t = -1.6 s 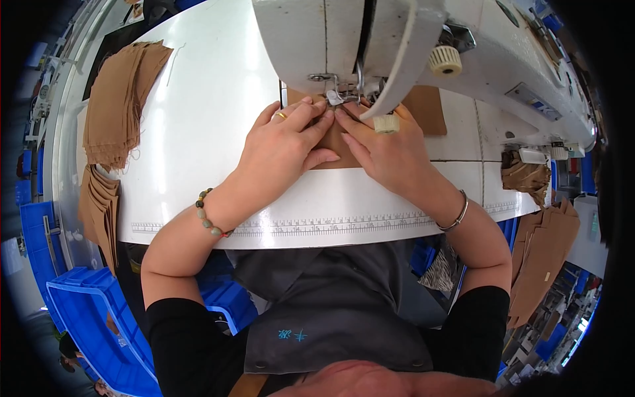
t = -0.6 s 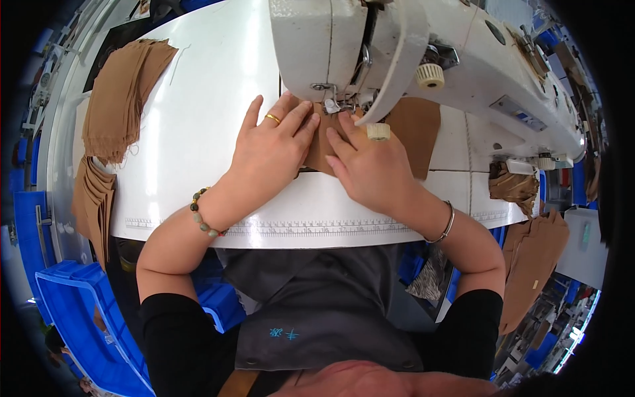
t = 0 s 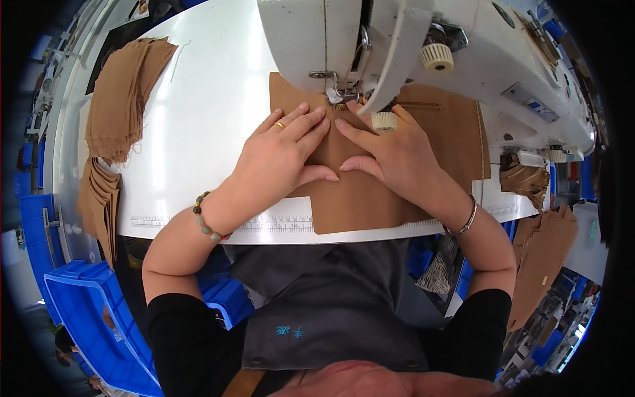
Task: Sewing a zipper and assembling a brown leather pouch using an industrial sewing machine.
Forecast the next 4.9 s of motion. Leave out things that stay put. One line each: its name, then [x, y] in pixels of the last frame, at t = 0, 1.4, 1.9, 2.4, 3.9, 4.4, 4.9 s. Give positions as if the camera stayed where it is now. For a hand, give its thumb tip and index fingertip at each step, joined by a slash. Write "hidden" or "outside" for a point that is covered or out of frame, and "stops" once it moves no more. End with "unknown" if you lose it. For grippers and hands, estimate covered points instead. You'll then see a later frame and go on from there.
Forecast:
brown pouch panel with sewn zipper: [367, 159] [367, 158] [376, 150] [374, 148] [385, 150] [359, 220] [360, 211]
left hand: [328, 174]/[325, 120] [336, 168]/[323, 111] [335, 168]/[324, 111] [334, 167]/[324, 109] [325, 178]/[322, 124] [302, 264]/[301, 217] [312, 248]/[308, 213]
right hand: [345, 167]/[343, 126] [343, 158]/[346, 114] [402, 81]/[400, 75] [372, 117]/[401, 122] [371, 256]/[380, 255] [432, 243]/[430, 244] [462, 242]/[459, 224]

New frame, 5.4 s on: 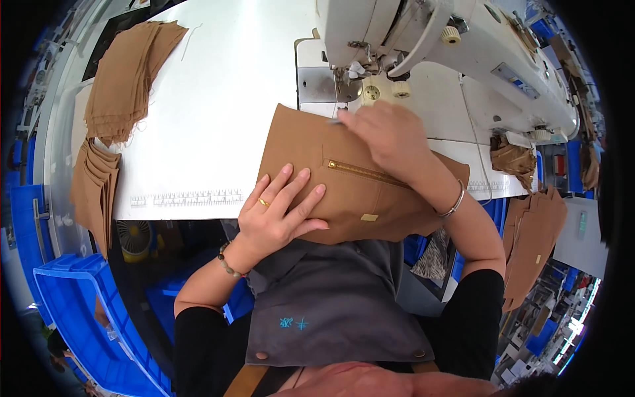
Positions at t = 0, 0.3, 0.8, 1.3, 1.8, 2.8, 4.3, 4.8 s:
brown pouch panel with sewn zipper: [359, 184] [361, 184] [316, 191] [318, 189] [316, 189] [533, 231] [543, 233] [543, 233]
red-handled thread snips: [338, 121] [342, 106] [474, 139] stops
brown zipper with gold teeth: hidden hidden hidden hidden hidden hidden [352, 129] [344, 189]
left hand: [324, 223]/[321, 186] [319, 227]/[314, 189] [262, 219]/[244, 187] unknown
right hand: [357, 137]/[343, 122] [361, 119]/[343, 103] [388, 179]/[396, 173] [380, 179]/[393, 178] [364, 151]/[383, 143] [537, 240]/[549, 243] [376, 96]/[368, 86] [349, 157]/[330, 141]

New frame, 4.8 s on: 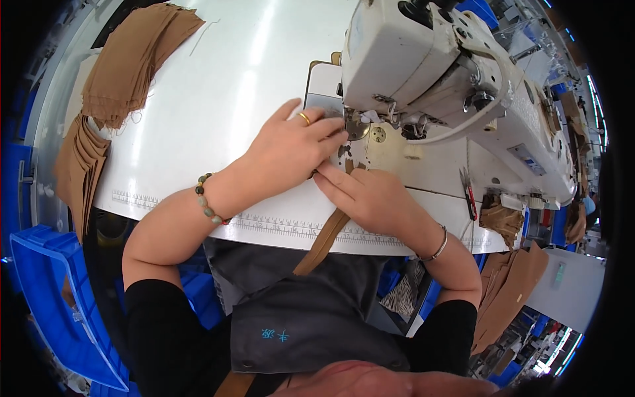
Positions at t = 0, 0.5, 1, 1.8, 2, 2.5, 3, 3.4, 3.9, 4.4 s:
brown zipper with gold teeth: [330, 226] [328, 217] [318, 219] [328, 220] [337, 227] [374, 215] [366, 214] [367, 214] [375, 211] [372, 209]
brown lining fabric piece: hidden hidden [133, 60] [213, 87] [293, 202] [339, 200] [339, 202] [341, 204] [349, 198] [353, 193]
left hand: [314, 150]/[343, 131] [313, 125]/[333, 108] [220, 46]/[220, 31] [170, 99]/[191, 90] [269, 205]/[274, 187] [309, 158]/[306, 152] [313, 170]/[331, 140] [312, 171]/[329, 144] [329, 168]/[342, 135] [312, 183]/[333, 151]
right hand: [342, 194]/[325, 175] [335, 209]/[335, 206] [333, 198]/[328, 191] [334, 190]/[328, 182] [340, 183]/[326, 167] [367, 178]/[349, 166] [360, 173]/[349, 161] [358, 161]/[348, 145] [366, 159]/[351, 140] [363, 158]/[351, 140]

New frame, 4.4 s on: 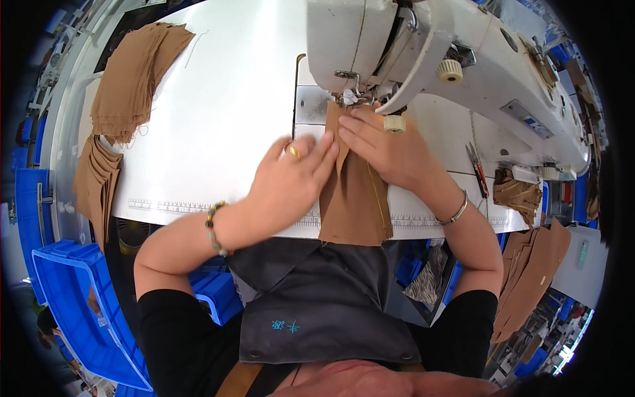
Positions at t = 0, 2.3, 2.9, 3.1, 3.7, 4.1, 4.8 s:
brown zipper with gold teeth: [376, 194] [350, 175] [351, 174] [349, 176] [351, 180] [356, 174] [349, 165]
brown lining fabric piece: [355, 179] [359, 178] [358, 180] [357, 182] [357, 186] [363, 181] [372, 165]
left hand: [314, 173]/[330, 139] [335, 192]/[332, 130] [339, 191]/[331, 125] [338, 196]/[333, 128] [342, 198]/[335, 131] [343, 192]/[338, 127] [332, 225]/[351, 189]
right hand: [361, 143]/[347, 126] [350, 160]/[344, 135] [356, 160]/[344, 132] [351, 168]/[345, 136] [357, 173]/[348, 140] [362, 163]/[351, 132] [363, 223]/[360, 207]

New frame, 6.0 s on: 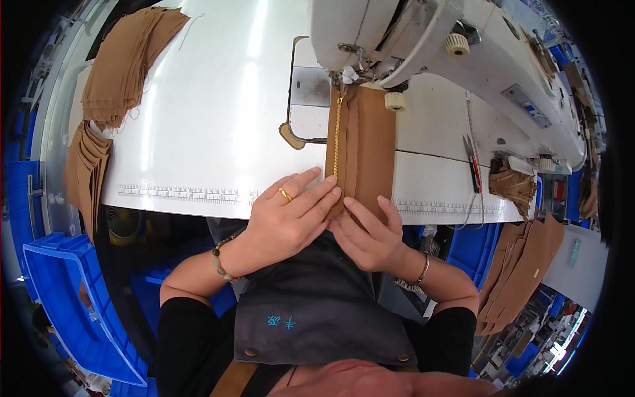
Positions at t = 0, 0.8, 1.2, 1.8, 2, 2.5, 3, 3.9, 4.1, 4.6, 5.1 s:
brown zipper with gold teeth: [337, 152] [334, 154] [334, 155] [336, 155] [341, 155] [341, 156] [339, 155] [336, 140] [329, 188] [327, 209] [334, 180]
brown lining fabric piece: [365, 152] [362, 156] [356, 170] [359, 183] [358, 175] [359, 174] [359, 171] [369, 192] [379, 211] [381, 217] [381, 218]
brown pouch panel with zipper slot: hidden hidden hidden hidden hidden [78, 167] [38, 195] [274, 199] [298, 188] [305, 190] [309, 187]
left hand: [321, 212]/[337, 188] [319, 215]/[331, 191] [313, 228]/[327, 198] [321, 232]/[334, 206] [272, 224]/[272, 199] [86, 181]/[79, 176] [17, 197]/[21, 195] [283, 120]/[285, 114] [340, 137]/[340, 107] [340, 173]/[351, 113] [330, 141]/[336, 104]
right hand: [340, 228]/[339, 221] [326, 242]/[330, 226] [337, 172]/[345, 154] [336, 179]/[334, 118] [339, 182]/[335, 115] [342, 178]/[339, 111] [335, 166]/[340, 112] [336, 161]/[334, 114] [336, 162]/[333, 110] [344, 164]/[334, 126] [342, 156]/[335, 119]

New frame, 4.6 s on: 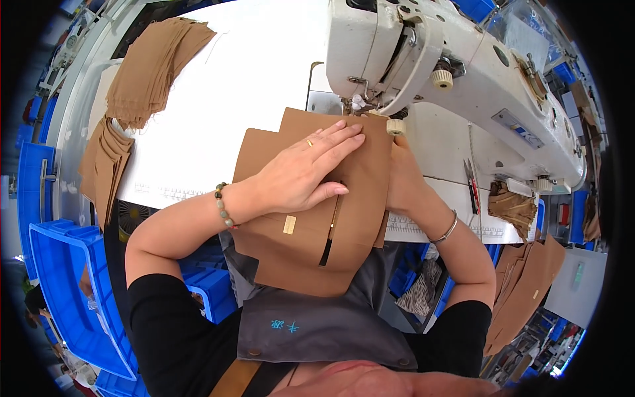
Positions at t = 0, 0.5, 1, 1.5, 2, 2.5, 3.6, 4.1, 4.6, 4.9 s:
brown zipper with gold teeth: [332, 223] [340, 197] [337, 198] [340, 174] [342, 173] stops
brown pouch panel with zipper slot: [313, 203] [316, 201] [314, 188] [312, 172] [315, 167] stops
left hand: [346, 190]/[359, 135] [338, 160]/[346, 126] [330, 150]/[342, 122] [332, 106]/[334, 92] [328, 151]/[336, 115] [331, 149]/[341, 120] [324, 148]/[343, 126] unknown

